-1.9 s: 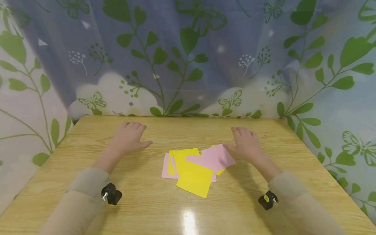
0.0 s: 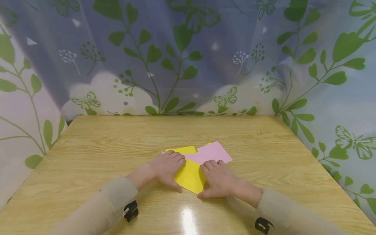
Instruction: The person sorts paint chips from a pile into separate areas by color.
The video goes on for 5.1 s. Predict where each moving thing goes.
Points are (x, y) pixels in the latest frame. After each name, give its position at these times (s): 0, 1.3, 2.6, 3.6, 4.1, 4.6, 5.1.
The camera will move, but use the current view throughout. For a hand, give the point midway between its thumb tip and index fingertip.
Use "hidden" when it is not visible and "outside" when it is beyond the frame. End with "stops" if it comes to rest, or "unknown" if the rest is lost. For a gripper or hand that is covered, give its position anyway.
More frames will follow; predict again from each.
yellow paint chip: (191, 176) (192, 176) (191, 176) (192, 176) (192, 173) (190, 166) (183, 164)
left hand: (185, 173) (188, 172) (189, 171) (190, 172) (188, 173) (186, 164) (178, 162)
right hand: (199, 178) (199, 175) (198, 175) (196, 174) (196, 173) (194, 166) (188, 163)

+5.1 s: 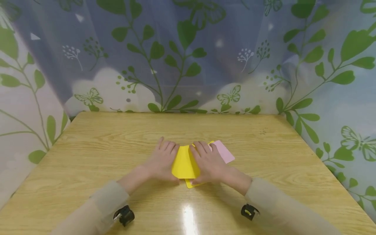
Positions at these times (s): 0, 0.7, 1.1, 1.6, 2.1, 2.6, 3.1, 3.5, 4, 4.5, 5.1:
yellow paint chip: (185, 163) (169, 159) (159, 160) (146, 161) (138, 161) (129, 163) (122, 167) (123, 168) (125, 167) (127, 167) (131, 169)
left hand: (181, 160) (162, 158) (153, 159) (141, 160) (134, 160) (126, 162) (120, 166) (120, 167) (123, 166) (124, 165) (140, 151)
right hand: (191, 162) (179, 157) (171, 157) (158, 159) (150, 159) (143, 161) (136, 165) (137, 166) (140, 166) (141, 164) (162, 145)

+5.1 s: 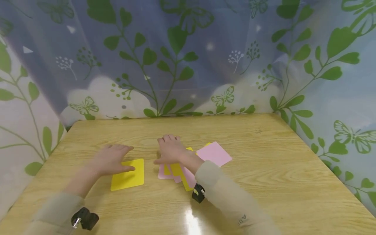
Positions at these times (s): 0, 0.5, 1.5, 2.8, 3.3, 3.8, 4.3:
left hand: (137, 156) (154, 152) (183, 163) (191, 172) stops
right hand: (158, 149) (180, 148) (204, 163) (202, 166) stops

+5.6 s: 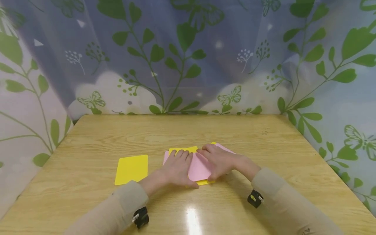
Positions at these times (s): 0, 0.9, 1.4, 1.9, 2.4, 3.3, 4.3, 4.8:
pink paint chip: (199, 167) (198, 165) (209, 164) (228, 165) (248, 164) (264, 168) stops
left hand: (195, 166) (192, 162) (203, 162) (220, 163) (239, 161) (254, 166) (236, 156) (212, 156)
right hand: (201, 163) (203, 160) (214, 161) (232, 163) (250, 163) (265, 166) (257, 157) (239, 153)

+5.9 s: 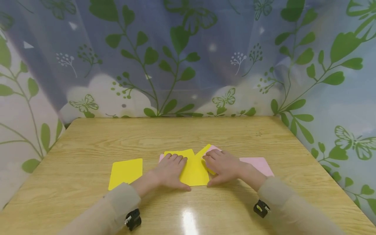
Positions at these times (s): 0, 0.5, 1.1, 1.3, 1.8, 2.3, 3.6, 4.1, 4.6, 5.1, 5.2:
yellow paint chip: (194, 172) (193, 173) (194, 171) (194, 170) (194, 170) (193, 170) (183, 166) (163, 168) (142, 171) (135, 169) (134, 169)
left hand: (189, 170) (189, 170) (190, 169) (190, 168) (190, 167) (190, 168) (178, 166) (159, 167) (140, 169) (133, 168) (132, 167)
right hand: (204, 168) (199, 170) (197, 170) (197, 169) (197, 169) (197, 169) (188, 165) (172, 165) (155, 170) (150, 169) (148, 169)

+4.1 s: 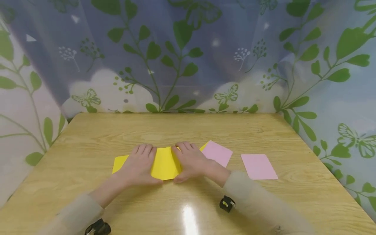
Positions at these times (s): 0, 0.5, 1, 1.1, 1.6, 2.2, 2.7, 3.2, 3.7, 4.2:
yellow paint chip: (166, 163) (145, 166) (138, 164) (137, 164) (132, 164) (131, 166) stops
left hand: (161, 162) (142, 164) (135, 163) (134, 163) (131, 162) (130, 165) (130, 166) (128, 165) (128, 163) (138, 155)
right hand: (174, 161) (156, 165) (152, 164) (150, 164) (146, 164) (145, 165) (144, 167) (144, 168) (148, 163) (169, 153)

